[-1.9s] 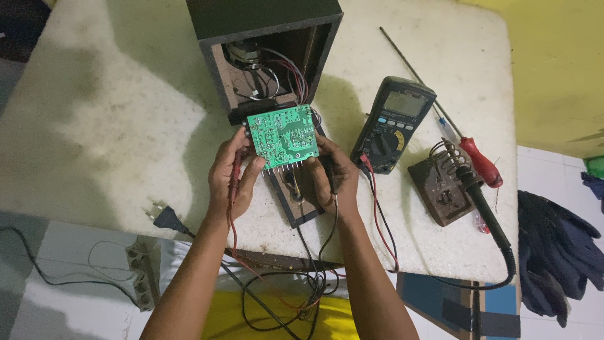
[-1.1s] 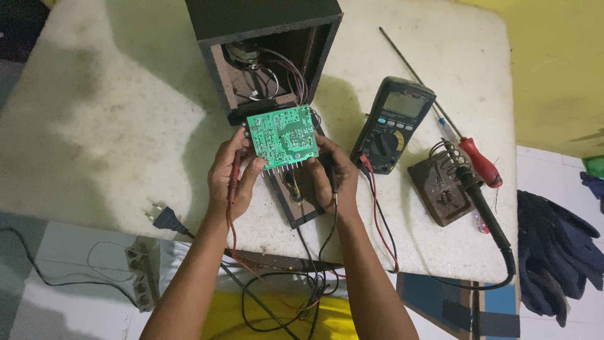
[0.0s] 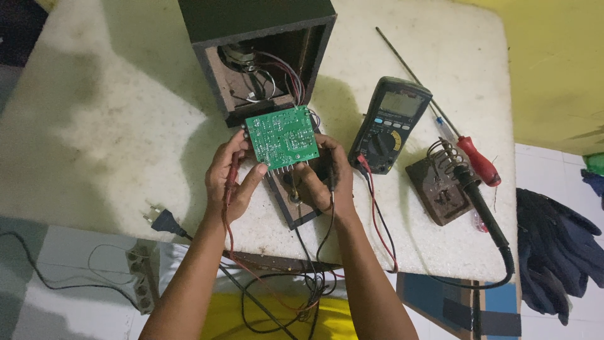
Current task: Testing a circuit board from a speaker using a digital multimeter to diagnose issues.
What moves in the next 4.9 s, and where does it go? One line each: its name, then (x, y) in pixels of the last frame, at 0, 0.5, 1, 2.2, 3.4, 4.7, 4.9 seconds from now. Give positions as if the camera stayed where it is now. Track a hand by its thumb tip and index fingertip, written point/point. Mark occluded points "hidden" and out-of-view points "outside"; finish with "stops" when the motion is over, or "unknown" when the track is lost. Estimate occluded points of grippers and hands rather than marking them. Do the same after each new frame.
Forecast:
black multimeter probe: (330, 174) (329, 173) (329, 175) (343, 162) stops
right hand: (297, 166)/(311, 138) (294, 164)/(309, 137) (293, 166)/(308, 138) (327, 156)/(331, 152) stops

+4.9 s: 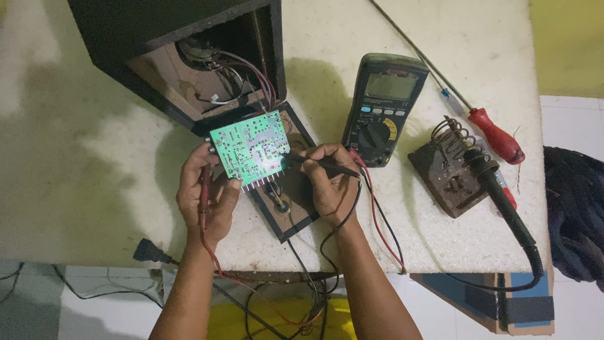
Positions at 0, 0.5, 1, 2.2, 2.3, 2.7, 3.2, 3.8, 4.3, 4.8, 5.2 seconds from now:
black multimeter probe: (325, 165) (313, 177) (300, 176) (305, 175) (305, 178) (261, 190) (265, 184) (265, 187) (258, 195) (277, 189) (276, 189)
left hand: (237, 184)/(207, 151) (238, 181)/(209, 149) (234, 181)/(207, 148) (243, 180)/(217, 144) (247, 180)/(222, 147) (245, 172)/(234, 142) (226, 165)/(228, 143) stops
right hand: (307, 158)/(309, 153) (308, 154)/(301, 135) (274, 152)/(281, 142) (264, 167)/(280, 133) (260, 169)/(286, 131) (246, 189)/(256, 168) (241, 200)/(249, 177) (245, 197)/(254, 171) (244, 201)/(242, 193) (244, 189)/(234, 194) (243, 188)/(232, 193)

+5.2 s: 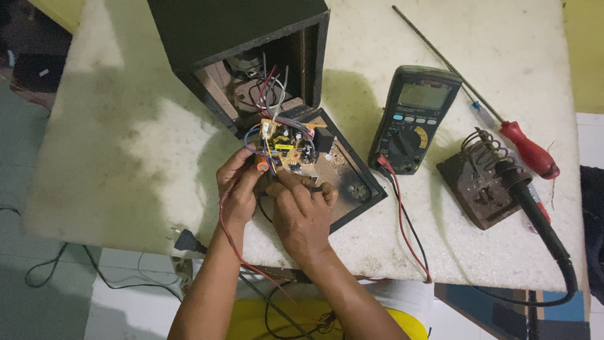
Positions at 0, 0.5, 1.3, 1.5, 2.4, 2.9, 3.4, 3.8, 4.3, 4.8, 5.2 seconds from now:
black multimeter probe: (310, 189) (307, 190) (322, 179) stops
left hand: (263, 165)/(263, 149) (272, 166)/(262, 146) (273, 165)/(261, 149) (273, 166)/(261, 149) (279, 163)/(266, 149) (275, 166)/(263, 150) stops
right hand: (279, 186)/(270, 190) (276, 193)/(274, 197) (316, 177)/(319, 169) (312, 175)/(315, 165) (313, 174)/(313, 171) (313, 175)/(313, 174) (310, 174)/(311, 168) stops

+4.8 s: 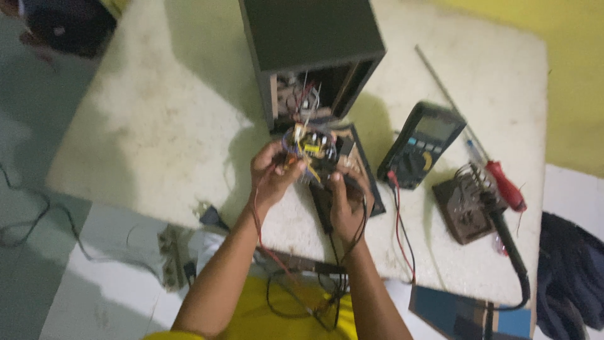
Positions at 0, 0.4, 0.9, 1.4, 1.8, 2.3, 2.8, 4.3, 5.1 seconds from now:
green circuit board: (312, 152) (313, 153) (312, 152) (314, 154) (313, 154) (314, 152) (315, 151) (335, 154) (314, 148)
black multimeter probe: (347, 180) (347, 181) (347, 180) (349, 184) (352, 182) (348, 165) (349, 165) (355, 172) (353, 180)
left hand: (303, 164)/(294, 152) (303, 166)/(295, 153) (303, 164)/(295, 151) (303, 164)/(295, 152) (303, 164)/(295, 150) (303, 163)/(295, 150) (304, 162)/(295, 150) (291, 154)/(297, 145) (296, 159)/(285, 144)
right hand: (338, 176)/(336, 172) (338, 176)/(337, 170) (341, 176)/(339, 169) (339, 177)/(336, 173) (356, 185)/(351, 173) (332, 183)/(342, 171) (330, 182)/(340, 170) (319, 168)/(351, 152) (328, 169)/(343, 150)

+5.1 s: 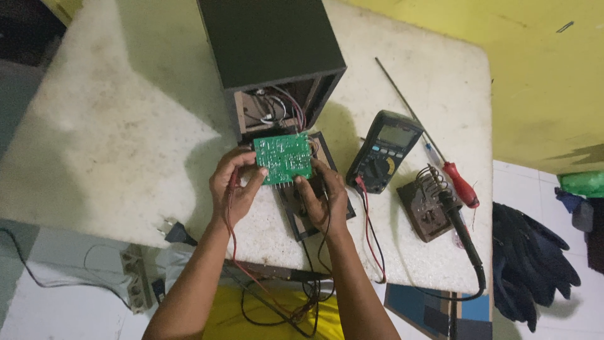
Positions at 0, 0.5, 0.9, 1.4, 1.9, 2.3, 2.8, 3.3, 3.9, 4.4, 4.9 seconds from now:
green circuit board: (283, 159) (285, 159) (278, 151) (280, 151) (282, 147) (282, 147) (283, 147) (296, 149) (292, 155) stops
red multimeter probe: (233, 182) (236, 181) (236, 185) (242, 182) (272, 174) (271, 175) (267, 169) (237, 180) (227, 177) stops
black multimeter probe: (323, 189) (326, 182) (324, 175) (324, 172) (323, 174) (343, 173) (314, 184) (306, 189) (313, 198) stops
left hand: (266, 170)/(254, 155) (252, 169)/(243, 152) (243, 165)/(252, 148) (253, 171)/(251, 154) (289, 171)/(288, 160) (290, 168)/(289, 158) (278, 165)/(277, 156) (267, 171)/(271, 165) (259, 168)/(263, 162) stops
right hand: (298, 179)/(312, 159) (297, 178)/(309, 161) (293, 171)/(303, 154) (296, 170)/(308, 155) (293, 168)/(306, 154) (335, 168)/(331, 156) (308, 169)/(310, 161) (286, 183)/(293, 184) (296, 177)/(305, 181) stops

